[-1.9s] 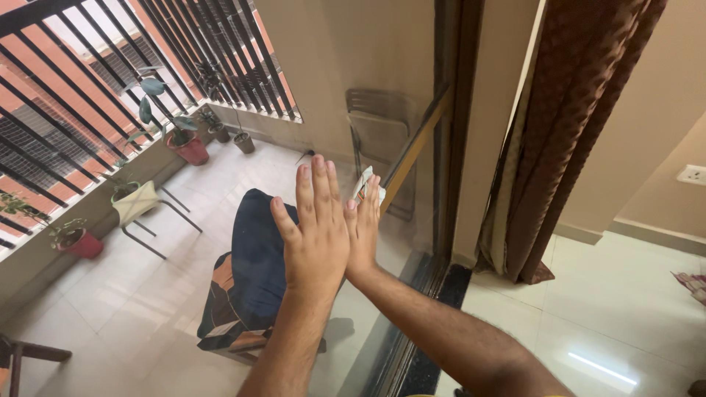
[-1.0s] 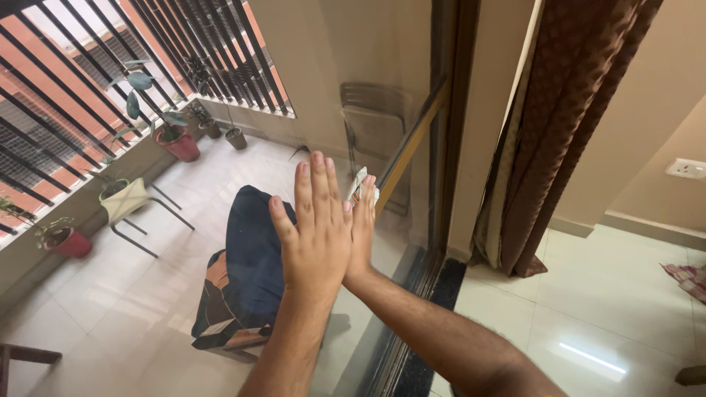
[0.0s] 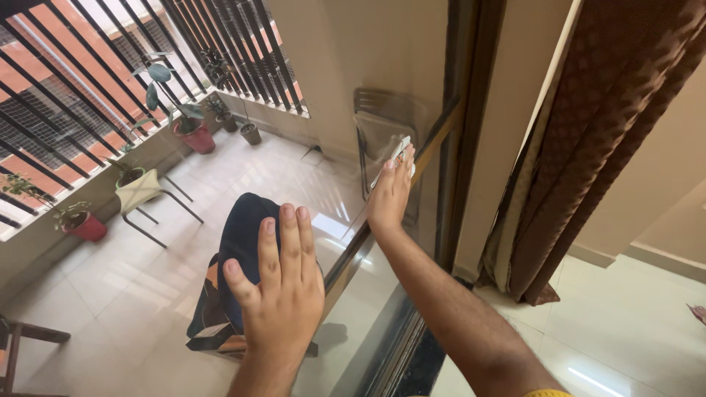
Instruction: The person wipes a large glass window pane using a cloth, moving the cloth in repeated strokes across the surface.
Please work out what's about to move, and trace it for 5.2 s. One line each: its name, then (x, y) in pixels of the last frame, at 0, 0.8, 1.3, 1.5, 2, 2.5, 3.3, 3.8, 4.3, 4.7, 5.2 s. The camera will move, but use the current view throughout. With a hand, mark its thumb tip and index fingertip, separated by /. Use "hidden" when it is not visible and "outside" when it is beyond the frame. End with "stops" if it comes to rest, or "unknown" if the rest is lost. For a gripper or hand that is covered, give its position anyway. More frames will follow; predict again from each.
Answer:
white cleaning cloth: (399, 158) (406, 151) (393, 173) (385, 186) (363, 213) (358, 232) (384, 198) (405, 157) (410, 148) stops
left hand: (300, 251)/(294, 209) (303, 245)/(299, 201) (309, 243)/(303, 199) (308, 248)/(300, 202) (306, 254)/(293, 209) (321, 255)/(302, 211) (317, 249)/(309, 204) (318, 259)/(298, 221) (374, 206)/(367, 166) (360, 196)/(355, 159) (362, 195)/(356, 157)
right hand: (392, 162)/(409, 145) (398, 154)/(415, 138) (383, 180)/(402, 160) (375, 193)/(394, 172) (352, 223)/(373, 198) (339, 251)/(363, 220) (375, 201)/(395, 181) (397, 159)/(414, 142) (404, 151)/(420, 134) stops

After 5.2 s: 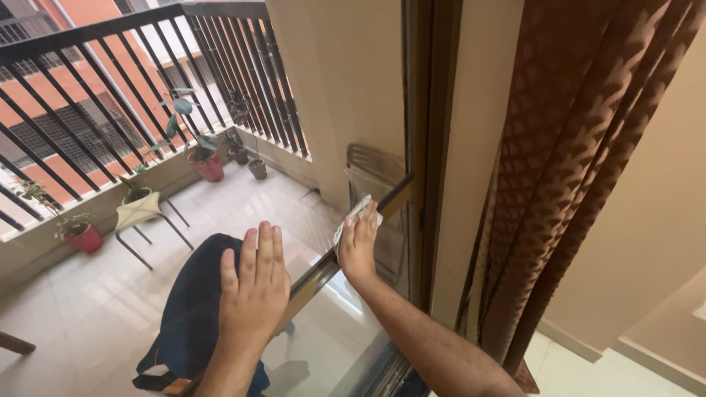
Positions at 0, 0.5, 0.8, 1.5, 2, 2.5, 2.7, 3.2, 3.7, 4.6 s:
white cleaning cloth: (359, 218) (355, 216) (344, 225) (337, 226) (374, 193) (384, 185) (383, 188) (365, 203) (342, 226) (343, 221)
left hand: (277, 264)/(271, 227) (275, 262)/(267, 225) (270, 259)/(263, 224) (276, 260)/(267, 223) (280, 264)/(273, 227) (281, 264)/(275, 228) (281, 264)/(276, 227) (283, 263)/(273, 226) (280, 265)/(271, 229) (301, 257)/(297, 221)
right hand: (349, 221)/(370, 202) (347, 220)/(366, 205) (333, 231)/(354, 216) (323, 235)/(346, 215) (367, 197)/(385, 183) (378, 187)/(396, 175) (376, 190)/(394, 178) (357, 207)/(375, 190) (326, 237)/(350, 215) (325, 231)/(351, 210)

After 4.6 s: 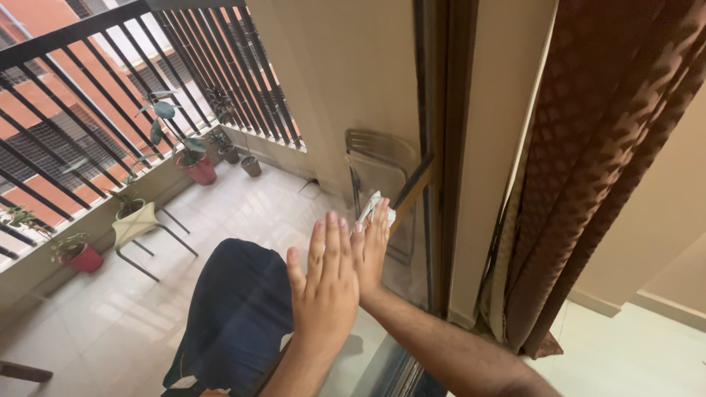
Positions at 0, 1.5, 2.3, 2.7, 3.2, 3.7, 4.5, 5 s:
white cleaning cloth: (375, 214) (407, 159) (381, 199) (382, 199) (398, 163) (423, 136) (418, 153) (409, 169)
left hand: (346, 258)/(338, 221) (354, 213)/(352, 175) (364, 211)/(354, 175) (365, 212)/(354, 176) (359, 217)/(355, 178) (361, 217)/(357, 177) (358, 218)/(354, 179) (358, 223)/(354, 183)
right hand: (358, 226)/(381, 202) (400, 162)/(415, 148) (360, 217)/(383, 190) (362, 217)/(382, 188) (392, 169)/(405, 149) (418, 139)/(431, 124) (413, 159)/(423, 147) (396, 182)/(405, 169)

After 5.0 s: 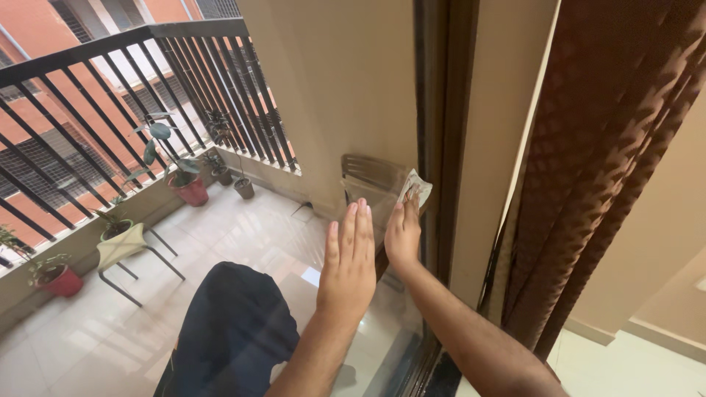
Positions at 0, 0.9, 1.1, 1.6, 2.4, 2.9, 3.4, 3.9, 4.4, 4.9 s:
white cleaning cloth: (413, 192) (383, 211) (385, 215) (395, 221) (393, 222) (382, 226) (380, 217) (378, 222) (375, 225) (356, 241)
left hand: (366, 246)/(362, 206) (369, 249)/(360, 211) (373, 250)/(366, 212) (422, 256)/(414, 221) (417, 226)/(413, 196) (410, 214)/(403, 187) (407, 213)/(402, 184) (403, 218)/(396, 193) (397, 214)/(378, 198) (366, 227)/(334, 233)
right hand: (400, 204)/(408, 191) (388, 241)/(381, 211) (390, 244)/(380, 215) (425, 230)/(396, 213) (443, 208)/(405, 197) (435, 189)/(413, 184) (431, 175)/(422, 155) (417, 176)/(409, 151) (396, 169)/(393, 135) (388, 165)/(381, 126)

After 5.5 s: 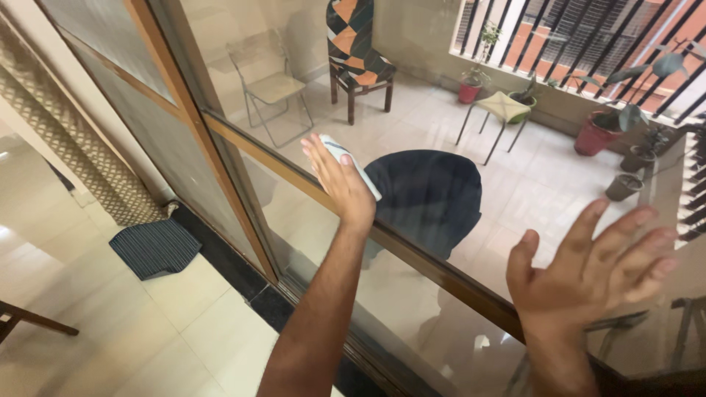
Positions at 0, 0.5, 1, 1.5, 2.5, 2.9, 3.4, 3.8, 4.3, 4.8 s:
white cleaning cloth: (349, 165) (322, 152) (354, 170) (371, 184) (299, 144) (296, 143) (317, 151) (338, 165) (340, 167) (343, 168)
left hand: (343, 156)/(312, 136) (315, 145)/(289, 133) (356, 162)/(321, 146) (389, 183)/(351, 158) (294, 135)/(268, 128) (290, 134)/(266, 126) (314, 143)/(286, 135) (337, 156)/(305, 146) (340, 159)/(308, 149) (343, 161)/(311, 151)
right hand: (535, 238)/(603, 201) (523, 230)/(589, 193) (508, 224)/(579, 196) (511, 228)/(572, 192) (519, 238)/(574, 196) (517, 238)/(572, 197) (519, 236)/(578, 195) (521, 233)/(579, 194) (520, 232)/(571, 190) (538, 243)/(568, 202)

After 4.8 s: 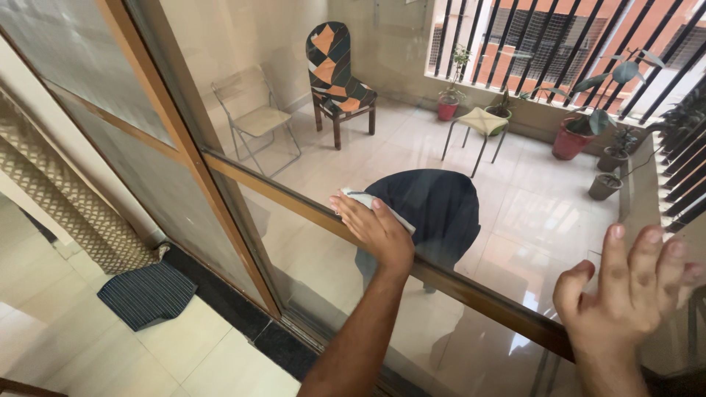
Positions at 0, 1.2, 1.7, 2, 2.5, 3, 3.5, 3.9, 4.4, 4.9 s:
white cleaning cloth: (375, 207) (337, 192) (286, 173) (263, 165) (258, 164) (259, 166) (292, 180) (311, 189) (277, 163) (242, 151)
left hand: (375, 201)/(340, 193) (335, 185)/(303, 175) (282, 166)/(256, 160) (258, 157)/(236, 154) (256, 157)/(232, 153) (259, 158)/(234, 153) (293, 171)/(263, 164) (311, 176)/(278, 166) (273, 152)/(243, 145) (236, 142)/(215, 141)
right hand: (590, 269)/(618, 227) (603, 283)/(634, 244) unknown

